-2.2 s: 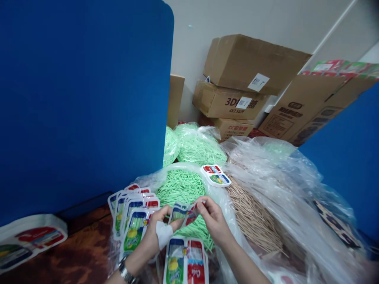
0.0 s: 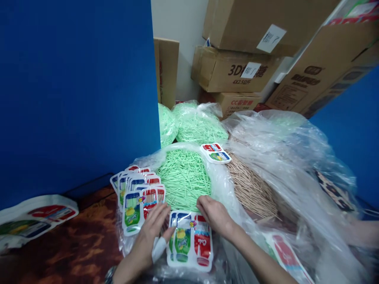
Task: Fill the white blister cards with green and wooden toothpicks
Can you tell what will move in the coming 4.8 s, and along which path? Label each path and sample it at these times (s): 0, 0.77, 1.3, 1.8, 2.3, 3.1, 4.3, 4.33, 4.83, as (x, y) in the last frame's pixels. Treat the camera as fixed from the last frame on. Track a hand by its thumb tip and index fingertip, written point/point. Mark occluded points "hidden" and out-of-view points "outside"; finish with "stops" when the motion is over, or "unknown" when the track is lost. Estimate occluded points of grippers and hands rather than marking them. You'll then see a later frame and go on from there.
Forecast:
cola and lime printed pouch: (190, 239) (205, 229) (238, 214) (238, 212) (237, 210) (262, 205) (300, 200) (300, 200) (313, 198)
bunch of wooden toothpicks: hidden hidden hidden hidden hidden (276, 199) (299, 189) (297, 189) (278, 192)
left hand: (168, 227)/(171, 209) (196, 235)/(183, 198) (203, 221)/(193, 226) unknown
right hand: (199, 207)/(199, 208) (200, 206)/(199, 210) (211, 209)/(211, 215) (259, 206)/(259, 206) (260, 205)/(256, 205) (275, 192)/(267, 195) (285, 190)/(269, 186) (284, 191)/(269, 186) (298, 191)/(282, 170)

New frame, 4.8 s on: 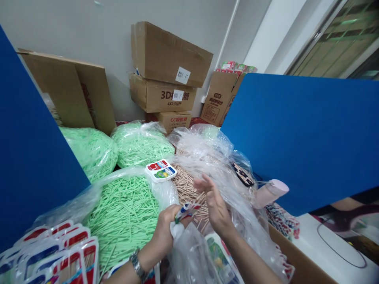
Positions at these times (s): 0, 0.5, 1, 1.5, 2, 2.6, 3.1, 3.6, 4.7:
cola and lime printed pouch: (185, 213) (178, 219) (142, 263) outside outside outside outside (117, 263) (116, 237)
bunch of wooden toothpicks: (197, 200) (187, 209) hidden hidden hidden hidden hidden hidden hidden
bunch of green toothpicks: hidden hidden hidden hidden hidden hidden (129, 200) (138, 187) (107, 232)
left hand: (191, 216)/(187, 223) (175, 214)/(174, 213) (148, 270)/(148, 277) outside outside outside outside (114, 277)/outside (107, 255)/(106, 267)
right hand: (206, 195)/(198, 178) (190, 199)/(183, 190) (143, 259)/(157, 259) (138, 218)/(141, 215) (136, 208)/(135, 209) (134, 210)/(133, 211) (130, 205)/(131, 210) (134, 189)/(134, 193) (116, 230)/(117, 203)

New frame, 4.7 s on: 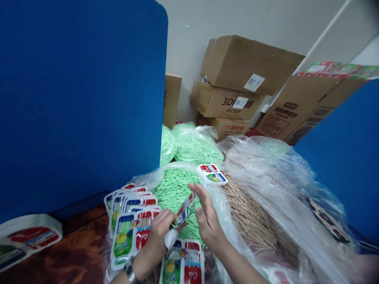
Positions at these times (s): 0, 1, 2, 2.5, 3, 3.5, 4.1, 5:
cola and lime printed pouch: (184, 212) (172, 217) (177, 228) (172, 252) (174, 251) (177, 235) (175, 232) (139, 241)
left hand: (178, 222)/(178, 230) (169, 229)/(167, 233) (169, 230)/(166, 229) (162, 233)/(162, 237) (163, 248)/(168, 232) (166, 244)/(159, 212) (166, 239)/(163, 226) (126, 250)/(117, 224)
right hand: (198, 207)/(195, 186) (203, 194)/(200, 185) (193, 202)/(188, 202) (194, 217)/(189, 217) (187, 238)/(190, 243) (189, 233)/(184, 234) (194, 228)/(192, 229) (155, 225)/(160, 205)

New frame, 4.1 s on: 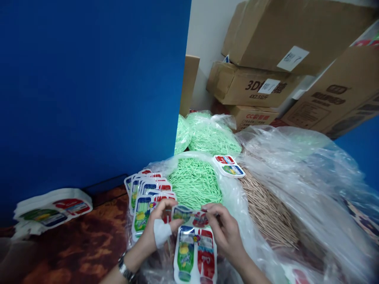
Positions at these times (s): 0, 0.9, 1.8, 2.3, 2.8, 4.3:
cola and lime printed pouch: (189, 217) (155, 220) (149, 211) (147, 208) (144, 207) hidden
stack of filled printed pouches: (148, 192) (148, 192) (141, 196) (139, 195) (136, 196) (130, 218)
left hand: (180, 223)/(178, 211) (144, 227)/(135, 203) (141, 214)/(127, 197) (138, 213)/(122, 195) (137, 216)/(122, 194) (137, 231)/(124, 199)
right hand: (209, 216)/(207, 217) (169, 209)/(173, 191) (151, 192)/(153, 177) (159, 178)/(158, 175) (153, 176)/(149, 180) (155, 241)/(157, 191)

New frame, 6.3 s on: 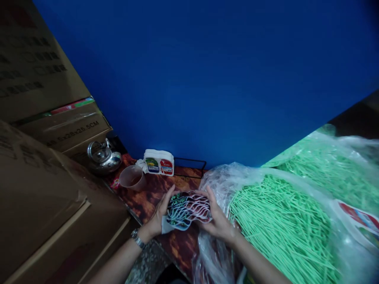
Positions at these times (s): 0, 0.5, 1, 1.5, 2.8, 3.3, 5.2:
stack of filled printed pouches: (188, 209) (189, 211) (190, 207) (239, 239) (187, 227) (185, 223) (173, 215)
left hand: (182, 223)/(174, 187) (183, 227)/(180, 193) (184, 219)/(184, 195) (228, 246)/(230, 226) (185, 242)/(187, 212) (185, 243)/(188, 212) unknown
right hand: (195, 218)/(207, 186) (194, 223)/(210, 186) (195, 216)/(210, 182) (251, 253)/(283, 197) (196, 253)/(195, 235) (195, 235)/(196, 226) (187, 225)/(187, 192)

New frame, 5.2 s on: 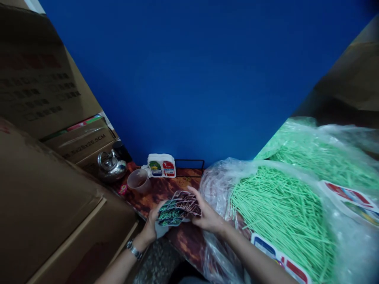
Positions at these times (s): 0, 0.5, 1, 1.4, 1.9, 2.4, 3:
stack of filled printed pouches: (179, 208) (292, 238) hidden hidden hidden hidden hidden
right hand: (193, 218)/(190, 186) (286, 259)/(307, 202) unknown

